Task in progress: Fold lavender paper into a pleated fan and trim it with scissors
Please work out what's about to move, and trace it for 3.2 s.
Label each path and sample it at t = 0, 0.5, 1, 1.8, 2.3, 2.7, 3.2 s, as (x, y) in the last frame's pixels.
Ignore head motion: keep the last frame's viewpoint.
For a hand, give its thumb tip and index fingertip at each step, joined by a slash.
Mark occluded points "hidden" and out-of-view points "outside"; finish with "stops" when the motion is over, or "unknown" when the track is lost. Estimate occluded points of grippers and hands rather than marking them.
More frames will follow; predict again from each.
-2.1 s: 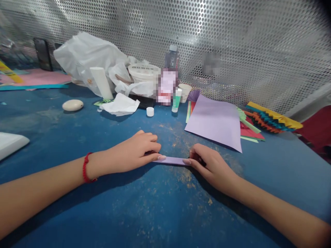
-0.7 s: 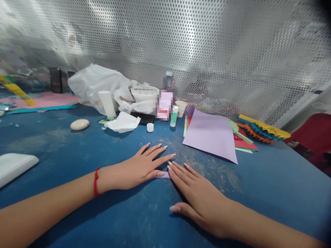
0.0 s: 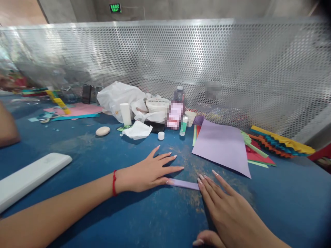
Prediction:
pleated lavender paper strip: (184, 184) (193, 186) (191, 179) (185, 182) (182, 169) (185, 164) (182, 174)
left hand: (175, 186)/(185, 170) outside/(193, 189) (187, 224)/(195, 183) (177, 178)/(181, 180) (178, 168)/(174, 167) (172, 151)/(174, 150) (179, 164)/(185, 159)
right hand: (189, 240)/(198, 185) (184, 228)/(197, 185) (194, 181)/(191, 178) (192, 185)/(192, 182) (197, 174)/(199, 180) (197, 176)/(195, 180) (183, 202)/(181, 213)

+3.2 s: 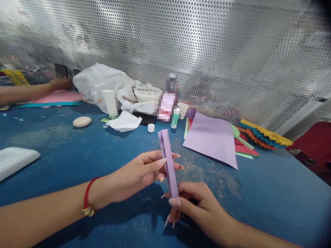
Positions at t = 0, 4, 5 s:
pleated lavender paper strip: (170, 167) (150, 151) (154, 137)
left hand: (167, 157)/(174, 152) (159, 146)/(161, 147) (161, 133)/(159, 138)
right hand: (170, 197)/(168, 206) (158, 155)/(161, 148) (155, 151)/(156, 155)

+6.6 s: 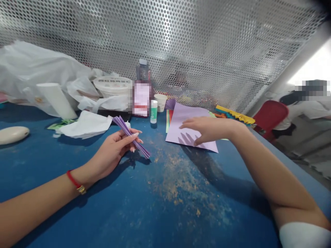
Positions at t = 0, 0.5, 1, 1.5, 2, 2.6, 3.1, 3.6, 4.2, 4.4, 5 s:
pleated lavender paper strip: (132, 137) (132, 138) (127, 144) (127, 147) (124, 145) (136, 148) (134, 133) (137, 133) (105, 124) (90, 121) (81, 122)
red and yellow handled scissors: hidden (196, 131) (196, 131) (195, 136) (181, 121) (159, 137) (163, 137) (168, 138) (168, 137) (164, 135) (151, 154)
flat lavender paper sheet: (189, 124) (192, 113) (211, 96) (200, 120) (196, 132) stops
left hand: (139, 134)/(139, 132) (137, 133)/(138, 129) (140, 134)/(139, 131) (138, 131)/(144, 130) (132, 127)/(133, 132) (138, 133)/(136, 122) (145, 144)/(145, 142) (151, 150)/(143, 163) (130, 137)/(131, 160) (123, 134)/(128, 155) (116, 137)/(124, 156)
right hand: (195, 142)/(178, 130) (202, 114)/(188, 108) (201, 114)/(199, 114) (187, 125)/(188, 121) (175, 139)/(203, 142) (139, 161)/(153, 157) (142, 159)/(153, 158) (145, 160)/(159, 158) (163, 140)/(161, 158) (159, 146)/(160, 149) (142, 171)/(162, 162)

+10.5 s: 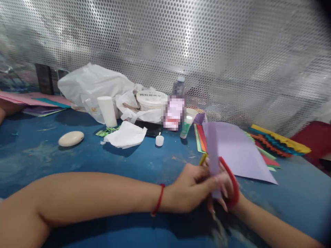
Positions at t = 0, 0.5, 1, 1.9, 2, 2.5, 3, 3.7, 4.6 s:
pleated lavender paper strip: (214, 161) (175, 146) (169, 152) (168, 158) (168, 159) (169, 168) (168, 162) stops
red and yellow handled scissors: hidden (236, 163) (220, 170) (222, 170) (223, 170) (221, 174) (223, 170) (222, 173) (218, 169)
left hand: (226, 168)/(223, 191) (195, 157)/(189, 162) (200, 164)/(194, 165) unknown

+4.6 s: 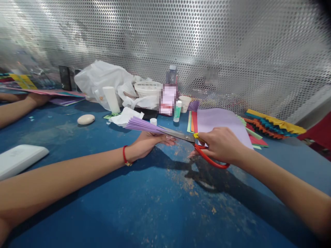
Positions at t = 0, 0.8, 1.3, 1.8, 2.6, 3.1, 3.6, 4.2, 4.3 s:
pleated lavender paper strip: (148, 127) (150, 127) (161, 132) (167, 130) (170, 139) (167, 147) (168, 156) (173, 157) (173, 156)
red and yellow handled scissors: (195, 141) (197, 134) (197, 135) (196, 136) (186, 138) (189, 131) (185, 136) (185, 142) (186, 140)
left hand: (174, 138)/(173, 138) (175, 137)/(174, 137) (181, 149)/(179, 149) (174, 130)/(173, 132) (173, 131)/(171, 121) (174, 131)/(177, 129) (175, 140)/(180, 136) (170, 138)/(172, 143) (168, 136)/(169, 143)
right hand: (192, 148)/(204, 145) (189, 137)/(205, 142) (179, 148)/(186, 141) (181, 147)/(187, 143) (182, 145)/(191, 150) (191, 143)/(190, 140) (187, 143)/(190, 144) (187, 152)/(181, 142) (183, 162)/(175, 157)

